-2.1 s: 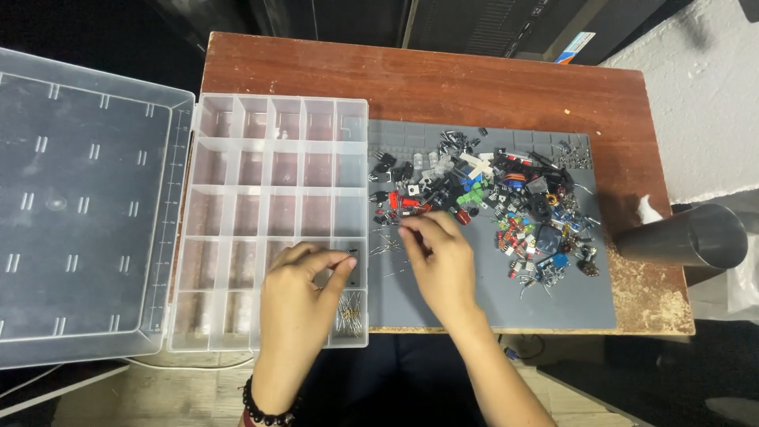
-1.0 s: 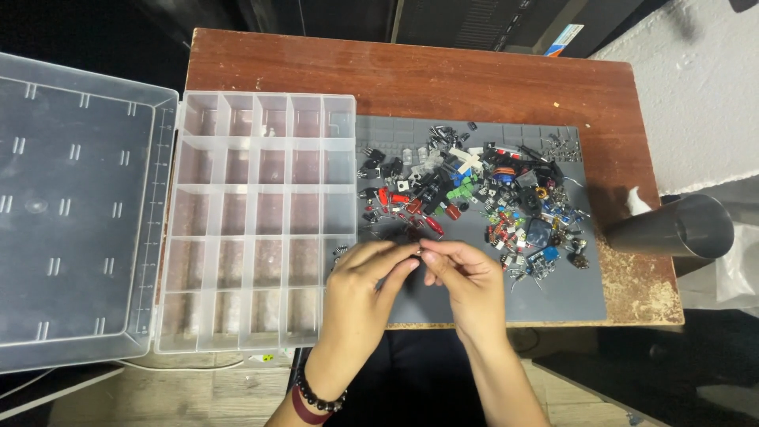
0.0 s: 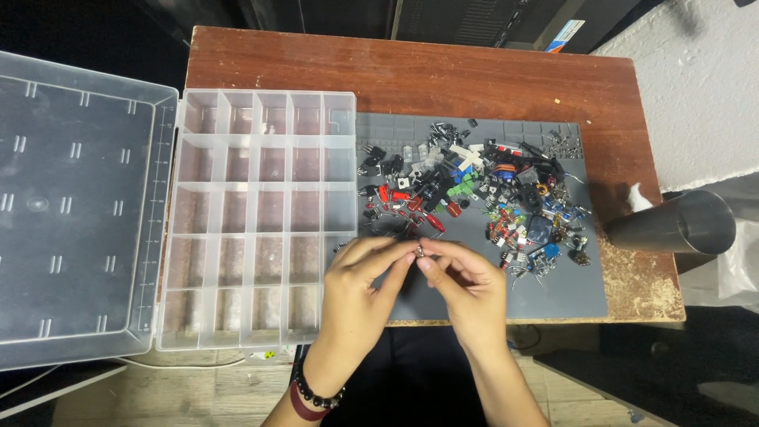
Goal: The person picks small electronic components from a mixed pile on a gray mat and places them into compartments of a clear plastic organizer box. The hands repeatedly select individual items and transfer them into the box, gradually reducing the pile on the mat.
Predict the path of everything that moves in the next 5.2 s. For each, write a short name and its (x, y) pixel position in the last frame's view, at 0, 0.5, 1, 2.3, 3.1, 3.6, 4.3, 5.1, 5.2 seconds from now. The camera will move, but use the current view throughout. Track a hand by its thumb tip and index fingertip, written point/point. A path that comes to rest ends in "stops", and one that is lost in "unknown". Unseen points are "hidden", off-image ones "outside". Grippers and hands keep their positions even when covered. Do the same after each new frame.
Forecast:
small black leaded component: (420, 250) (421, 252) (424, 253) (422, 256) (425, 257) (362, 242) hidden hidden hidden
left hand: (407, 256)/(416, 243) (408, 263)/(422, 246) (414, 261)/(419, 248) (414, 262)/(416, 256) (419, 265)/(419, 254) (361, 245)/(371, 247) (362, 263)/(355, 249) (406, 260)/(409, 236) (409, 259)/(416, 236)
right hand: (422, 263)/(424, 242) (420, 265)/(425, 245) (429, 259)/(430, 250) (432, 261)/(426, 253) (433, 255)/(422, 271) (419, 260)/(412, 285) (398, 238)/(395, 220) (428, 241)/(430, 232) (428, 245)/(429, 234)

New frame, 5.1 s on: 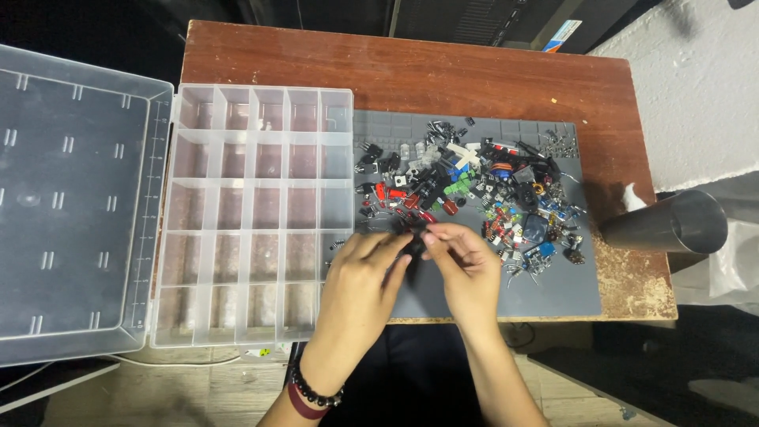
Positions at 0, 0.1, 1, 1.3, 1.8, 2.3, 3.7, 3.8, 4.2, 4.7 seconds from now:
tiny diode with wire leads: (421, 232) (421, 235) (420, 245) (417, 247) (421, 251) (409, 246) hidden hidden hidden hidden
left hand: (406, 257)/(409, 233) (409, 256)/(416, 234) (397, 260)/(421, 238) (409, 258)/(420, 241) (415, 261)/(420, 250) (406, 256)/(402, 271) (338, 262)/(354, 250) (339, 260)/(354, 248) (346, 261)/(354, 241) (347, 251)/(352, 237)
right hand: (428, 238)/(429, 230) (427, 243)/(429, 231) (419, 252)/(424, 252) (421, 250)/(423, 247) (427, 250)/(420, 268) (415, 267)/(411, 251) (397, 236)/(395, 229) (389, 230)/(388, 223) (374, 223)/(371, 209) (385, 226)/(380, 210)

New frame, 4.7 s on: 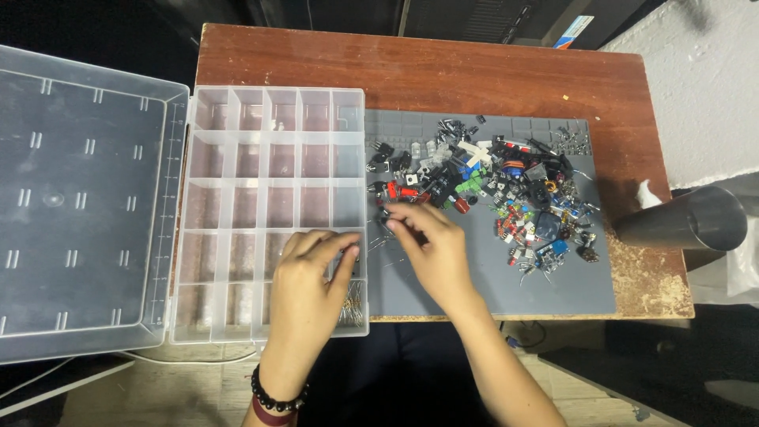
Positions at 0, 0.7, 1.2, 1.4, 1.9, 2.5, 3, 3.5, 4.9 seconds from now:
small black capacitor: (384, 213) (430, 247) (435, 254) (435, 253) (435, 261) (433, 259) (427, 259) (429, 261) (422, 256)
left hand: (354, 250)/(359, 236) (426, 255)/(426, 243) (429, 263)/(428, 259) (426, 263)/(426, 255) (426, 268)/(427, 262) (424, 263)/(424, 257) (419, 264)/(421, 258) (421, 267)/(421, 260) (416, 268)/(418, 243)
right hand: (391, 225)/(387, 209) (437, 252)/(440, 239) (437, 256)/(439, 245) (449, 249)/(439, 248) (445, 255)/(436, 286) (444, 254)/(438, 263) (434, 259)/(426, 271) (439, 259)/(435, 254) (434, 260)/(426, 253)

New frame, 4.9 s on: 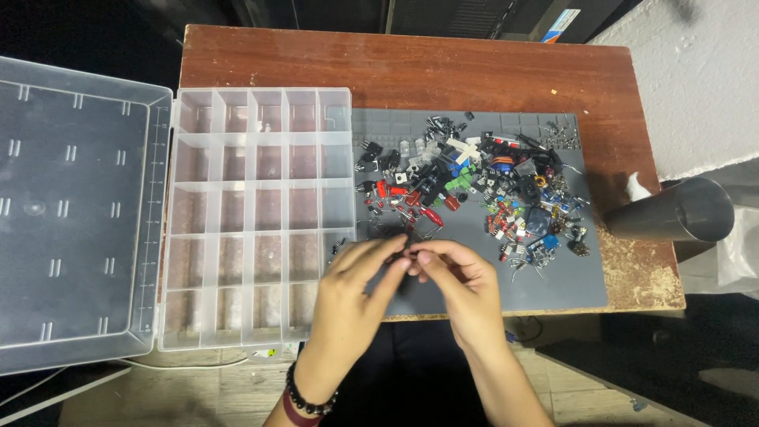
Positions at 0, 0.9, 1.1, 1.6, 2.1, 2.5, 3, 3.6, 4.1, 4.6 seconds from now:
small dark leaded component: hidden hidden (375, 219) (423, 234) (429, 247) (434, 269) (428, 261) (439, 257) (406, 262) (384, 268)
left hand: (404, 265)/(405, 240) (340, 255)/(348, 243) (348, 254)/(357, 242) (412, 257)/(422, 237) (419, 251)/(423, 247) (434, 274)/(438, 269) (423, 260)/(431, 276) (424, 282)/(438, 259) (406, 267)/(420, 271) (377, 277)/(380, 262)
right hand: (422, 256)/(415, 249) (381, 227)/(381, 210) (382, 227)/(379, 216) (428, 236)/(425, 233) (433, 250)/(432, 258) (437, 274)/(436, 266) (428, 269)/(436, 262) (449, 254)/(439, 278) (416, 275)/(413, 260) (390, 268)/(387, 280)

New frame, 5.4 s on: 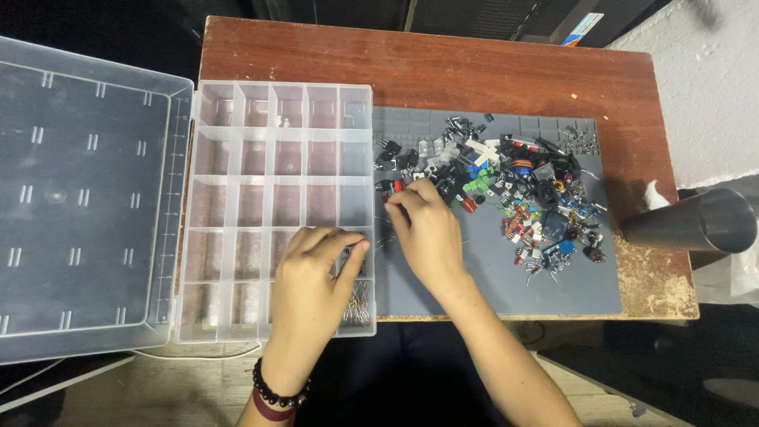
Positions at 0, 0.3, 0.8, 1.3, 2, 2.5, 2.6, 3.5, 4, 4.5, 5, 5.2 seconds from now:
small black capacitor: hidden (384, 209) (393, 204) (422, 229) (439, 258) (450, 254) (446, 255) (418, 268) (363, 237) hidden hidden hidden
thin wire-lead diode: hidden hidden hidden hidden hidden hidden hidden hidden hidden (414, 208) (429, 219) (445, 222)
left hand: (365, 246)/(364, 240) (370, 234)/(367, 235) (386, 234)/(382, 235) (413, 237)/(423, 220) (432, 255)/(443, 261) (441, 267)/(448, 256) (439, 264)/(441, 255) (412, 272)/(418, 265) (350, 248)/(358, 234) (378, 242)/(367, 237) (417, 252)/(415, 229) (426, 248)/(426, 217)
right hand: (391, 207)/(392, 208) (386, 211)/(394, 205) (396, 206)/(398, 206) (428, 228)/(418, 231) (447, 261)/(445, 255) (452, 257)/(452, 269) (449, 259)/(448, 263) (421, 270)/(420, 282) (437, 232)/(436, 228) (433, 225)/(418, 208) (436, 220)/(435, 217) (451, 231)/(448, 218)

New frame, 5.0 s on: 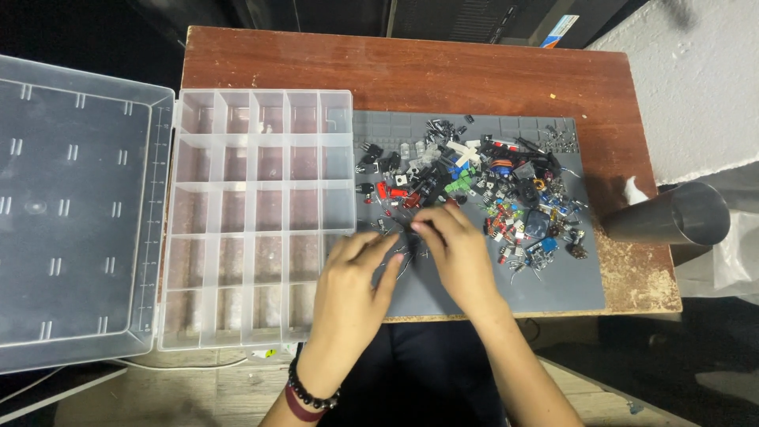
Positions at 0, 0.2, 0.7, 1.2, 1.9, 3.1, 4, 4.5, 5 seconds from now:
thin wire-lead diode: (412, 224) (426, 227) (428, 251) (417, 259) (346, 247) hidden hidden hidden hidden
tiny wire-lead component: hidden hidden hidden hidden hidden (398, 226) (412, 254) (430, 257) (427, 262)
left hand: (398, 257)/(397, 235) (406, 254)/(406, 222) (424, 266)/(429, 248) (412, 261)/(409, 275) (341, 241)/(345, 249) (371, 250)/(369, 248) (407, 254)/(412, 256) (416, 269)/(425, 257) (421, 274)/(424, 260)
right hand: (418, 225)/(417, 222) (432, 236)/(429, 223) (434, 255)/(437, 259) (424, 263)/(421, 257) (420, 263)/(410, 283) (400, 233)/(403, 227) (417, 264)/(417, 254) (430, 260)/(430, 280) (432, 266)/(424, 271)

